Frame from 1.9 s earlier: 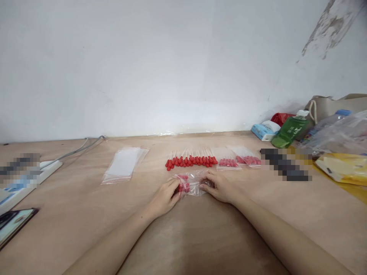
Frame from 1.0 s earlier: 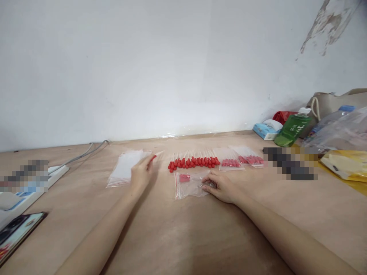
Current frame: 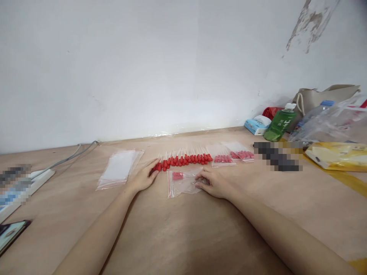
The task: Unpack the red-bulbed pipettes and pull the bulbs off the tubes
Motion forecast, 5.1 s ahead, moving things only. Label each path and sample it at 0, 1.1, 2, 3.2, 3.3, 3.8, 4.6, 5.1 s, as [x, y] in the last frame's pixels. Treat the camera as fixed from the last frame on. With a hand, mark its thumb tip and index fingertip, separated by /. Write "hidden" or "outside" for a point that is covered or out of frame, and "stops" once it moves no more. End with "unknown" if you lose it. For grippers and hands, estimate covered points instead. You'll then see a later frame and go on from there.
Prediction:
clear zip bag: [184, 183] [187, 181] [184, 181] [186, 186] [182, 189] [179, 194] [120, 165] [118, 167]
clear zip bag: [222, 155] [222, 155] [222, 155] [222, 155] [222, 155] [222, 155] [220, 155] [225, 141]
bunch of red-bulbed pipettes: [180, 176] [177, 180] [119, 144] hidden hidden hidden hidden hidden
left hand: [159, 170]/[160, 159] [176, 182]/[176, 180] [123, 150]/[124, 145] [176, 196]/[183, 180] [175, 198]/[181, 184] [169, 191]/[163, 192] [118, 164]/[107, 163] [176, 192]/[179, 187]
right hand: [198, 184]/[197, 181] [198, 186]/[193, 176] [198, 185]/[193, 177] [198, 189]/[192, 179] [197, 191]/[191, 180] [226, 164]/[219, 159] [225, 156]/[232, 152] [237, 143]/[242, 136]

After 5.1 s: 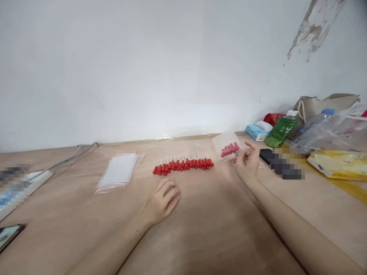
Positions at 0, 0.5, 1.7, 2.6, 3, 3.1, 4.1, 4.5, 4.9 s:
clear zip bag: [228, 147] [192, 205] [183, 210] [179, 207] [177, 208] [175, 206] [179, 199] stops
left hand: [177, 197]/[180, 192] [189, 215]/[191, 188] [190, 200]/[193, 201] [191, 202]/[190, 201] [186, 200]/[186, 199] [183, 198]/[186, 196] [173, 207]/[176, 189] stops
right hand: [239, 149]/[244, 142] [194, 187]/[192, 177] [191, 205]/[189, 184] [187, 199]/[193, 204] [188, 196]/[192, 198] [191, 195]/[192, 190] [186, 202]/[184, 191] [186, 202]/[188, 193] [186, 192]/[185, 191]

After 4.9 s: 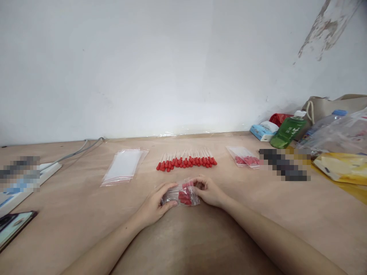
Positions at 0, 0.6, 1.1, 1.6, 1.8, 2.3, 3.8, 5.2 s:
red-bulbed pipette: [187, 185] [195, 183] [202, 177] [199, 151] [189, 154] hidden hidden hidden
left hand: [175, 202]/[177, 185] [176, 200]/[177, 185] [176, 201]/[176, 185] [175, 202]/[177, 187] [176, 202]/[178, 188] [175, 202]/[178, 188] [179, 209]/[178, 182] [176, 199]/[181, 186]
right hand: [189, 188]/[188, 187] [193, 188]/[194, 183] [206, 174]/[206, 174] [198, 153]/[199, 152] [187, 156]/[187, 155] [200, 180]/[201, 179] [198, 189]/[196, 188] [205, 180]/[207, 182]

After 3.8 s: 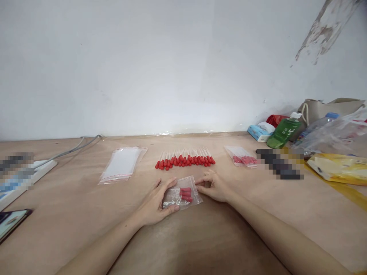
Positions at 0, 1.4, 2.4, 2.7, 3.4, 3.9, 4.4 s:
bunch of red-bulbed pipettes: [183, 196] [183, 196] [187, 198] [188, 195] [192, 189] [203, 177] [201, 151]
left hand: [178, 206]/[177, 180] [175, 197]/[180, 184] [176, 198]/[169, 206] [176, 199]/[172, 204] [176, 200]/[173, 203] [177, 202]/[174, 204] [175, 201]/[177, 194]
right hand: [196, 188]/[195, 186] [204, 179]/[205, 181] [191, 208]/[187, 198] [193, 202]/[191, 199] [198, 195]/[195, 193] [208, 176]/[205, 174] [201, 150]/[195, 147]

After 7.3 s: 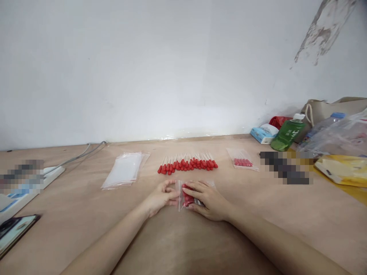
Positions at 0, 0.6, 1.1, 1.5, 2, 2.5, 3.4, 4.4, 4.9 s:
bunch of red-bulbed pipettes: hidden hidden hidden hidden hidden [188, 199] [185, 196] [183, 193] [174, 186]
left hand: [182, 191]/[179, 181] [185, 197]/[183, 191] [184, 199]/[184, 192] [183, 196]/[182, 191] [179, 192]/[178, 189] [178, 192]/[181, 191] [184, 200]/[188, 196] [183, 193]/[188, 192] [172, 189]/[175, 183]
right hand: [190, 209]/[182, 190] [190, 190]/[180, 190] [181, 196]/[179, 197] [183, 193]/[180, 196] [188, 189]/[182, 192] [202, 199]/[202, 193] [203, 198]/[201, 190] [204, 192]/[204, 189] [205, 192]/[204, 188]

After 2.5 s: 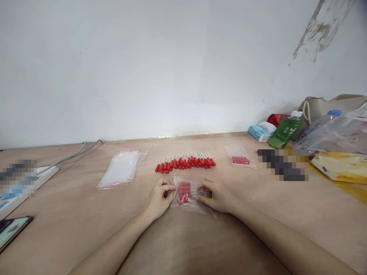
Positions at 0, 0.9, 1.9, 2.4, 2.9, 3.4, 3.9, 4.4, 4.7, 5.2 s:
bunch of red-bulbed pipettes: [186, 198] [183, 195] [181, 191] [171, 185] [125, 154] [153, 169] [155, 167] stops
left hand: [175, 191]/[179, 190] [181, 199]/[186, 194] [181, 192]/[186, 191] [170, 187]/[173, 181] [129, 156]/[130, 155] [159, 172]/[155, 162] [157, 176]/[155, 171] [183, 193]/[186, 184] [182, 192]/[184, 190] [178, 192]/[182, 186]
right hand: [199, 197]/[199, 192] [201, 196]/[199, 188] [202, 190]/[202, 187] [202, 190]/[202, 186] [202, 191]/[202, 186] [202, 190]/[202, 186] [202, 191]/[201, 185] [203, 195]/[197, 182] stops

